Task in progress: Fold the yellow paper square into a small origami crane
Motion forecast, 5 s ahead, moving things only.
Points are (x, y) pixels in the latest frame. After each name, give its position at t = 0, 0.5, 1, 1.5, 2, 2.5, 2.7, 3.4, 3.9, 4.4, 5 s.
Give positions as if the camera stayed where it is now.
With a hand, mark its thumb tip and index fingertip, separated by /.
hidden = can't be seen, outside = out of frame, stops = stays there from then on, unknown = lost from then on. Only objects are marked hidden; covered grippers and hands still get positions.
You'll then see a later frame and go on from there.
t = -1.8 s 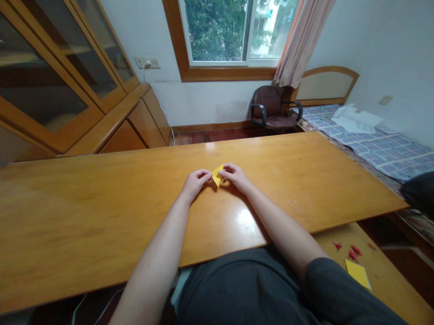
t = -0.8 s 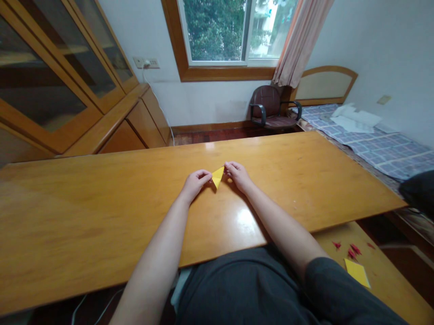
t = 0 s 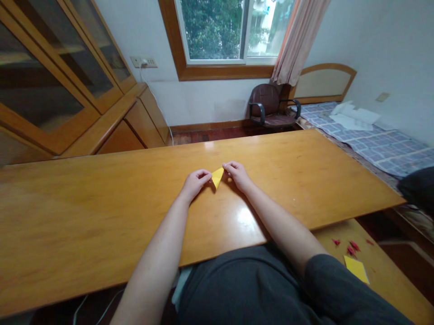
folded yellow paper: (218, 177) (216, 175) (216, 176) (215, 173) (214, 170) (213, 169) (214, 169) (209, 166) (213, 169) (217, 177) (213, 177)
left hand: (214, 176)/(211, 178) (213, 174)/(211, 177) (213, 175)/(212, 177) (212, 173)/(210, 176) (210, 172)/(209, 174) (208, 171)/(208, 173) (209, 172)/(208, 174) (202, 169)/(203, 170) (208, 171)/(207, 174) (212, 175)/(212, 177) (209, 173)/(208, 175)
right hand: (223, 165)/(225, 172) (218, 170)/(221, 175) (216, 172)/(217, 176) (217, 171)/(221, 175) (216, 172)/(219, 176) (215, 175)/(217, 179) (214, 175)/(215, 179) (214, 180)/(214, 182) (215, 174)/(215, 176) (218, 170)/(222, 175) (219, 172)/(221, 175)

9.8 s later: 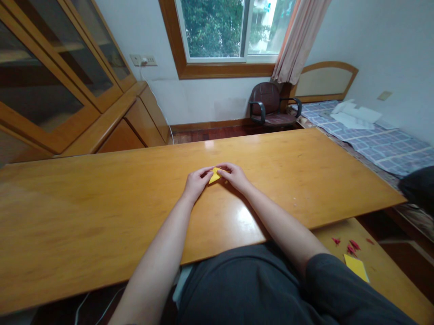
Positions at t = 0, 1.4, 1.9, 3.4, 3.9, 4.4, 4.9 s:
left hand: (213, 173)/(214, 169) (209, 171)/(207, 162) (211, 172)/(210, 164) (211, 171)/(207, 163) (212, 173)/(212, 167) stops

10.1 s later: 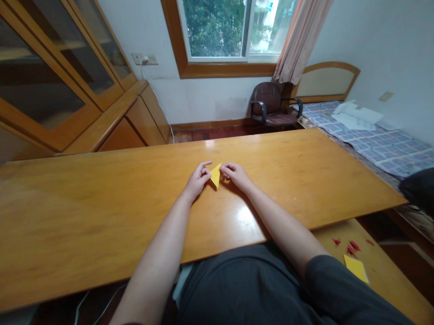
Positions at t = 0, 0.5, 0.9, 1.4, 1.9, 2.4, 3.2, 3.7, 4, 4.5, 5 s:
folded yellow paper: (216, 175) (218, 175) (218, 175) (218, 175) (217, 174) (217, 177) (213, 180) (209, 175) (206, 172) (207, 171) (210, 171)
left hand: (212, 175)/(212, 164) (214, 177)/(215, 166) (215, 178)/(216, 166) (216, 176)/(216, 175) (215, 175)/(214, 177) (214, 174)/(214, 174) (212, 172)/(212, 174) (203, 167)/(203, 168) stops
right hand: (221, 168)/(221, 172) (219, 169)/(220, 173) (220, 169)/(221, 172) (220, 169)/(221, 172) (219, 171)/(220, 173) (217, 173)/(219, 175) (216, 177)/(216, 179) (217, 175)/(218, 177) (219, 172)/(220, 175) stops

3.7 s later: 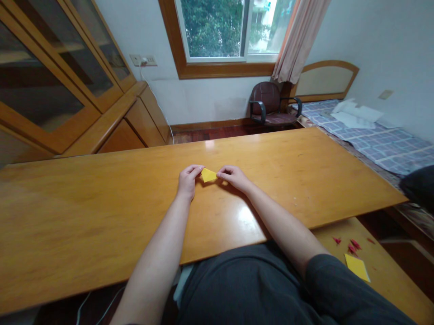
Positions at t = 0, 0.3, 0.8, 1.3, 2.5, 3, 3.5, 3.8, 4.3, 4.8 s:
folded yellow paper: (209, 175) (206, 172) (207, 172) (210, 171) (211, 171) (210, 171) (211, 170) (213, 164) (212, 166) (214, 175)
left hand: (203, 168)/(203, 168) (198, 165)/(199, 166) (200, 165)/(200, 166) (201, 166)/(201, 166) (202, 167)/(202, 168) (202, 167)/(202, 168) (202, 166)/(204, 168) (212, 172)/(211, 175) (206, 168)/(206, 169) (210, 173)/(210, 174)
right hand: (217, 175)/(218, 177) (218, 172)/(219, 175) (217, 171)/(217, 171) (219, 170)/(220, 172) (219, 169)/(220, 172) (219, 170)/(220, 173) (220, 169)/(221, 172) (224, 165)/(223, 169) (215, 177)/(215, 179) (220, 169)/(219, 174)

